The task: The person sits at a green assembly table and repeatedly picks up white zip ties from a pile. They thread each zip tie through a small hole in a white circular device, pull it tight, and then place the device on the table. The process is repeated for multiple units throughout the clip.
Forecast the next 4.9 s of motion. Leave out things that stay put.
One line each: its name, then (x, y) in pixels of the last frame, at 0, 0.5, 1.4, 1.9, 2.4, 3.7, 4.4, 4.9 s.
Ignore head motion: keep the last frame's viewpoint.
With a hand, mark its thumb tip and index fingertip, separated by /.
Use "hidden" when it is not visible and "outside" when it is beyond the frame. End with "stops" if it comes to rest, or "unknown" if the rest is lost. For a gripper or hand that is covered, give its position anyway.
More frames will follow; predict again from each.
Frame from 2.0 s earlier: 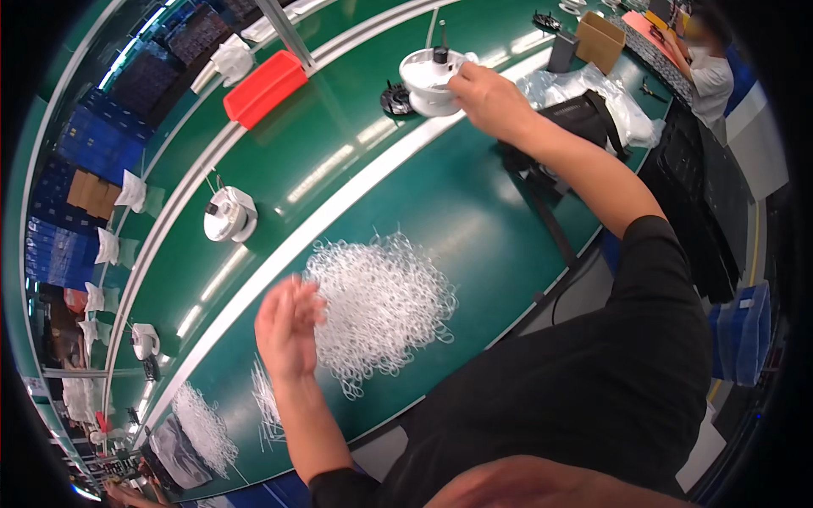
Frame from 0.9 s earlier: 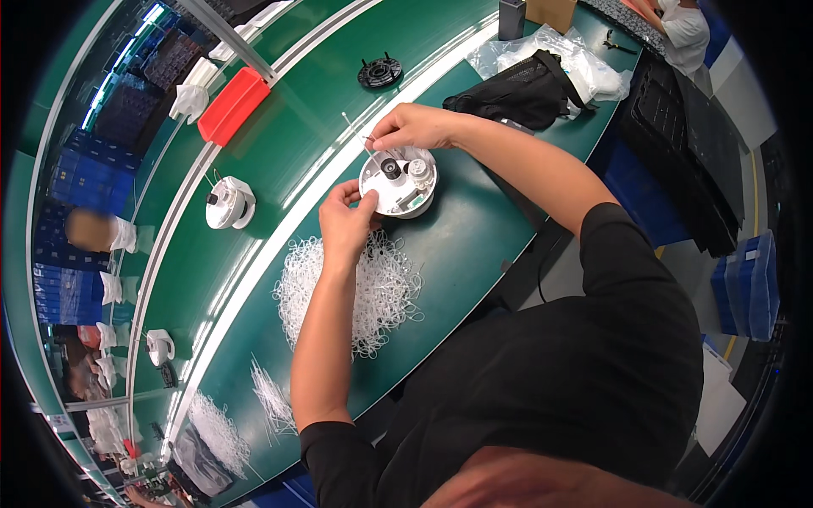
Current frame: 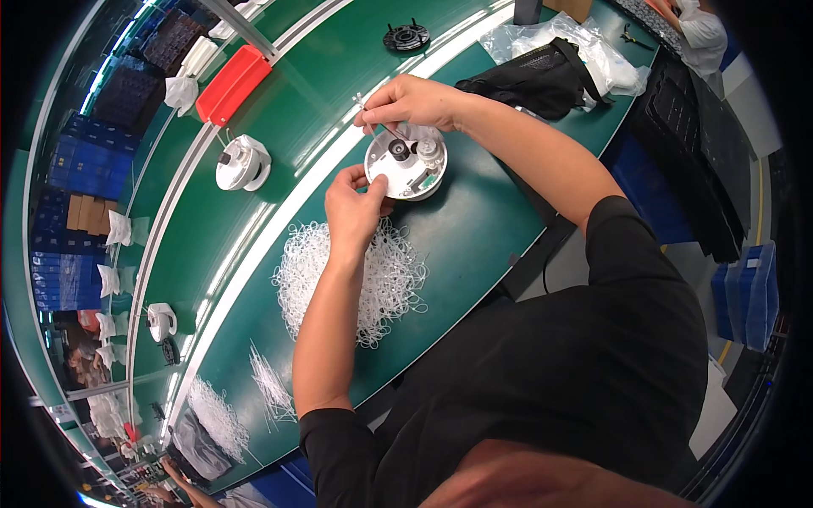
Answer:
white circular device: (406, 161) (402, 170) (400, 174) (404, 169) (402, 173) (262, 141) outside outside
white circular device: (243, 164) (243, 164) (243, 164) (243, 164) (243, 164) (339, 71) (379, 170) (390, 174)
looped white zip tie: hidden (331, 138) (347, 139) (377, 143) (372, 148) hidden hidden hidden
left hand: (382, 176)/(373, 173) (329, 147)/(327, 141) (347, 144)/(346, 139) (374, 154)/(369, 154) (370, 155)/(361, 155) (283, 149)/(288, 141) (371, 181)/(379, 177) (344, 203)/(336, 201)
right hand: (365, 121)/(361, 126) (360, 134)/(358, 138) (357, 138)/(356, 141) (359, 114)/(360, 123) (383, 154)/(378, 146) (371, 44)/(384, 39) (374, 117)/(372, 122) (371, 119)/(373, 131)

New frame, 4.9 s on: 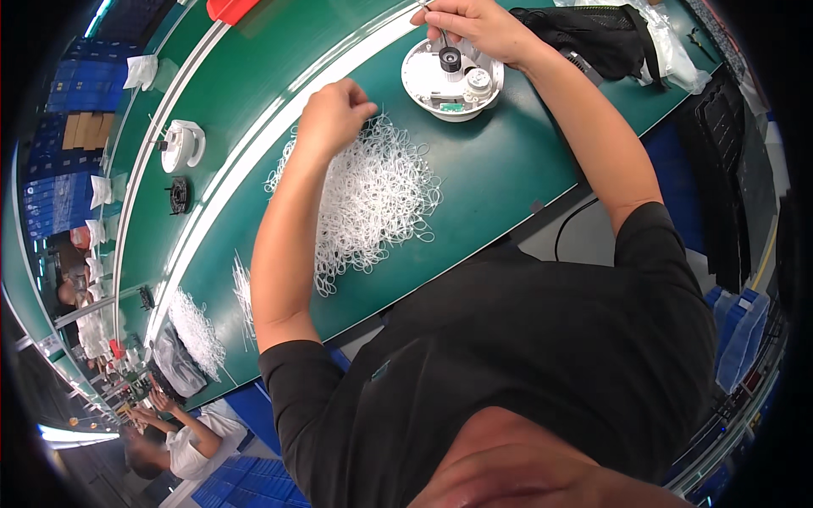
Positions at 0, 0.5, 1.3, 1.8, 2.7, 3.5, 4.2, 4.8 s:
white circular device: (452, 79) (461, 76) (459, 73) (475, 61) (466, 65) (459, 69) stops
looped white zip tie: hidden (384, 111) (361, 96) outside (411, 17) (397, 15) (399, 19) (413, 22)
left hand: (370, 107)/(360, 104) (379, 106)/(378, 98) (358, 80)/(357, 86) (356, 2)/(352, 4) (404, 20)/(399, 22) (395, 12)/(391, 16) (388, 18)/(391, 22) (409, 25)/(404, 29)
right hand: (428, 17)/(426, 32) (428, 20)/(426, 32) (417, 30)/(413, 32) (417, 25)/(416, 35) (429, 25)/(408, 18) (420, 27)/(409, 30) (421, 25)/(409, 29) (421, 20)/(406, 23)

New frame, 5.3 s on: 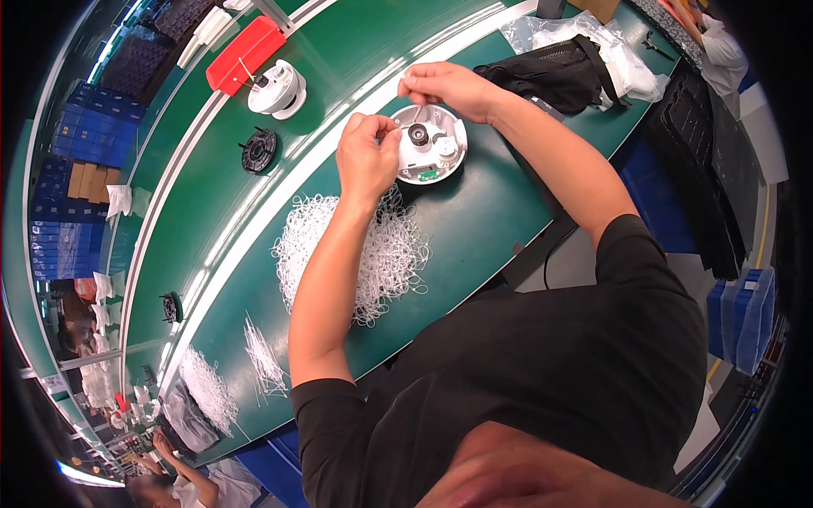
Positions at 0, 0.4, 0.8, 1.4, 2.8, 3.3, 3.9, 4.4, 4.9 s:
white circular device: (427, 144) (427, 147) (418, 150) (276, 78) outside stops
white circular device: (277, 90) (277, 90) (277, 90) (341, 77) (451, 104) (434, 140) (441, 134) (427, 149) (429, 149)
looped white zip tie: hidden hidden hidden hidden hidden (366, 173) (336, 118) (349, 99) (379, 105)
left hand: (397, 133)/(391, 130) (401, 132)/(395, 131) (381, 131)/(374, 132) (285, 89)/(290, 88) (391, 114)/(395, 124) (359, 176)/(357, 171) (332, 123)/(335, 122) (337, 103)/(337, 103) (371, 103)/(365, 101)
right hand: (406, 83)/(404, 97) (415, 129)/(409, 121) (417, 124)/(411, 118) (399, 43)/(400, 49) (432, 57)/(420, 64) (419, 95)/(410, 93) (414, 96)/(407, 95) (387, 111)/(390, 115) (388, 110)/(392, 117)

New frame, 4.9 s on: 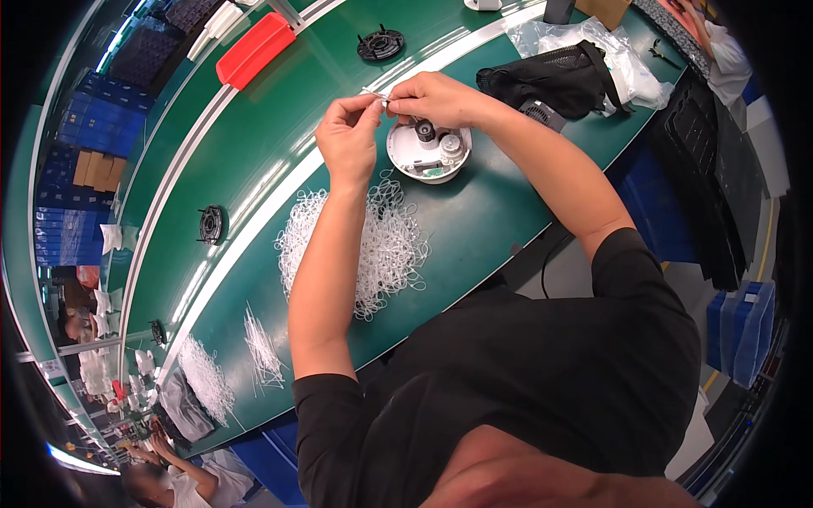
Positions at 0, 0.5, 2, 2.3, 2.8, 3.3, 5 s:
white circular device: (428, 145) (430, 145) (425, 149) (416, 145) (288, 87) (416, 2) (416, 2)
looped white zip tie: (384, 103) (394, 109) (393, 129) hidden hidden hidden hidden
left hand: (376, 100)/(370, 98) (390, 114)/(388, 111) (386, 132)/(377, 132) (385, 144)/(390, 150) (278, 99)/(287, 103) (355, 182)/(346, 174) (271, 368)/(268, 368)
right hand: (392, 107)/(396, 115) (397, 108)/(390, 105) (414, 108)/(409, 103) (431, 77)/(425, 83) (410, 108)/(410, 102) (407, 112)/(407, 108) unknown

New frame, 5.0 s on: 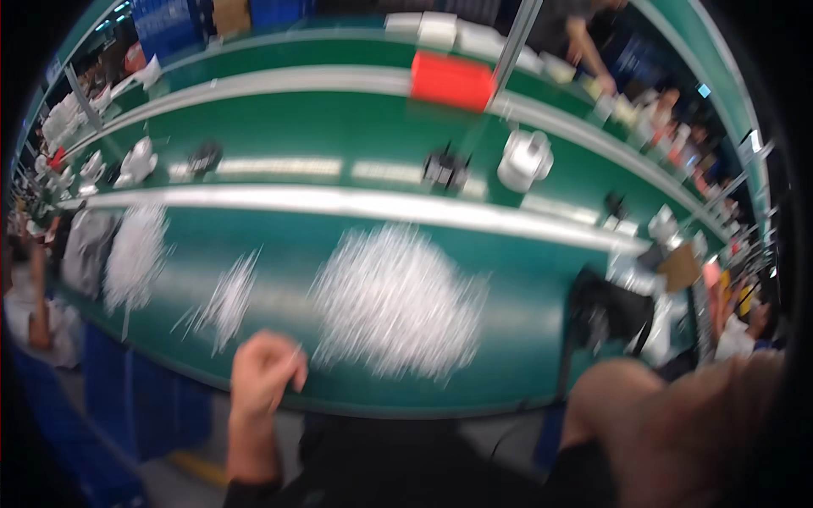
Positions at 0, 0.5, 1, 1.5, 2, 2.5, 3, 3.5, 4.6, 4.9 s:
white circular device: (137, 163) (137, 163) (137, 163) (137, 163) (137, 163) (154, 151) (169, 130) (474, 207) (568, 268) (576, 265)
looped white zip tie: hidden (325, 379) (321, 416) (181, 381) hidden hidden hidden hidden (571, 228) (605, 218)
left hand: (294, 363)/(287, 359) (318, 390)/(315, 383) (308, 420)/(311, 413) (181, 391)/(181, 384) (100, 230)/(114, 225) (133, 154)/(140, 168) (151, 145)/(159, 147) (445, 221)/(451, 216) (568, 229)/(566, 228) (604, 225)/(598, 212)

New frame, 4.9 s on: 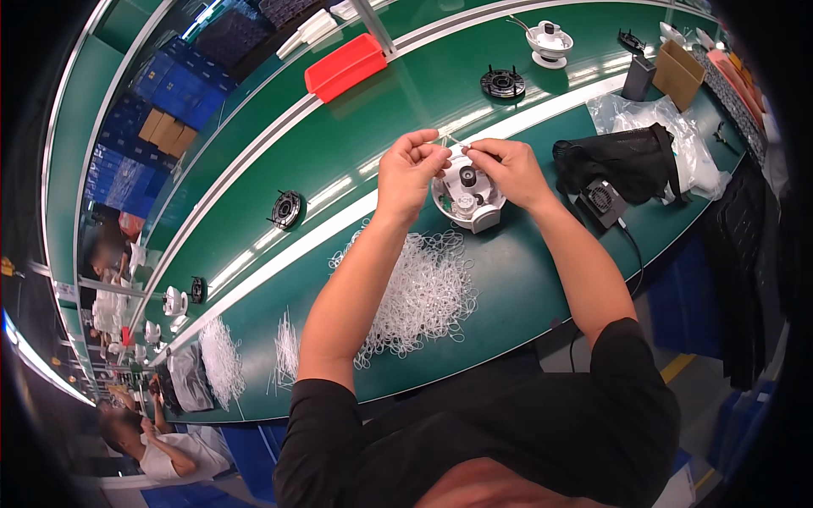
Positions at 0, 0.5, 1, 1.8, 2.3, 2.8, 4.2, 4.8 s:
white circular device: (469, 192) (479, 190) (473, 183) (467, 180) (468, 174) (410, 109) (315, 235) (315, 235)
looped white zip tie: (446, 140) (472, 145) (470, 145) (453, 150) hidden hidden hidden hidden
left hand: (444, 151)/(438, 138) (471, 150)/(470, 144) (467, 156)/(466, 152) (444, 158)/(446, 152) (438, 159)/(443, 171) (388, 118)/(392, 127) (272, 378)/(269, 380) (257, 376)/(257, 375)
right hand: (471, 154)/(468, 150) (482, 149)/(478, 144) (483, 142)/(479, 139) (481, 165)/(480, 158) (522, 120)/(509, 127) (480, 139)/(480, 141) (389, 259)/(390, 247) (389, 253)/(390, 244)

